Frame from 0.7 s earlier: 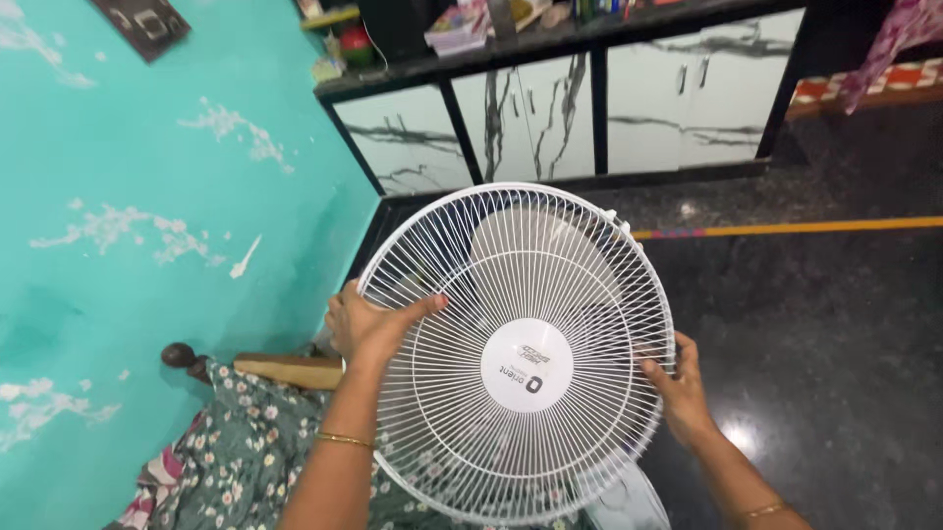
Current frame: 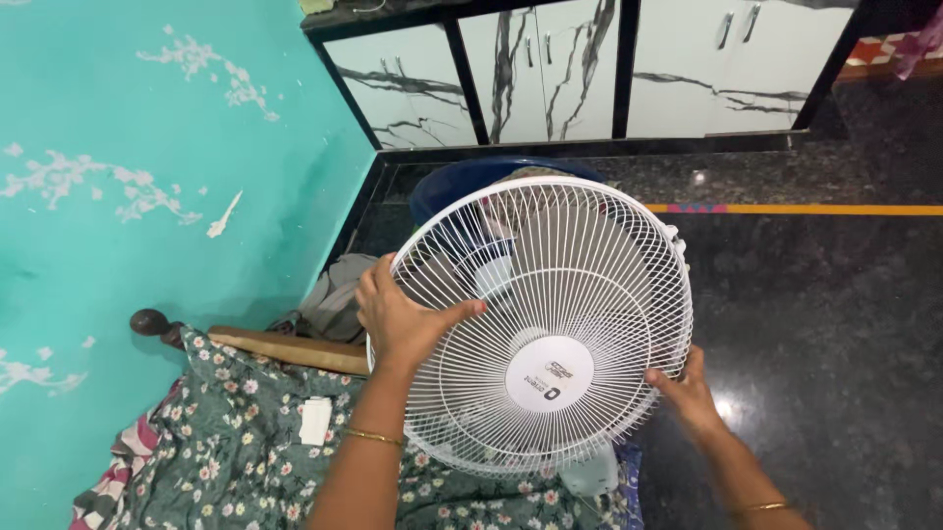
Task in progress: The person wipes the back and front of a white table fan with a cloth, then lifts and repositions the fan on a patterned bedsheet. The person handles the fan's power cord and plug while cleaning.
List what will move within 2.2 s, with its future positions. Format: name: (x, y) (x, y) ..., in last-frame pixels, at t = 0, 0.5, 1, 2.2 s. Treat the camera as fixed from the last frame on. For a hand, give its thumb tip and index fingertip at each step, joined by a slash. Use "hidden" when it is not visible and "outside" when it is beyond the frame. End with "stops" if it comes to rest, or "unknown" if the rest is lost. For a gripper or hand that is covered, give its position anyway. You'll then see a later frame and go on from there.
left hand: (481, 310)/(392, 258) (492, 307)/(402, 240) (434, 363)/(374, 367) (408, 374)/(366, 377)
right hand: (647, 368)/(672, 341) (493, 279)/(535, 155) (503, 278)/(538, 165) (693, 333)/(701, 305)

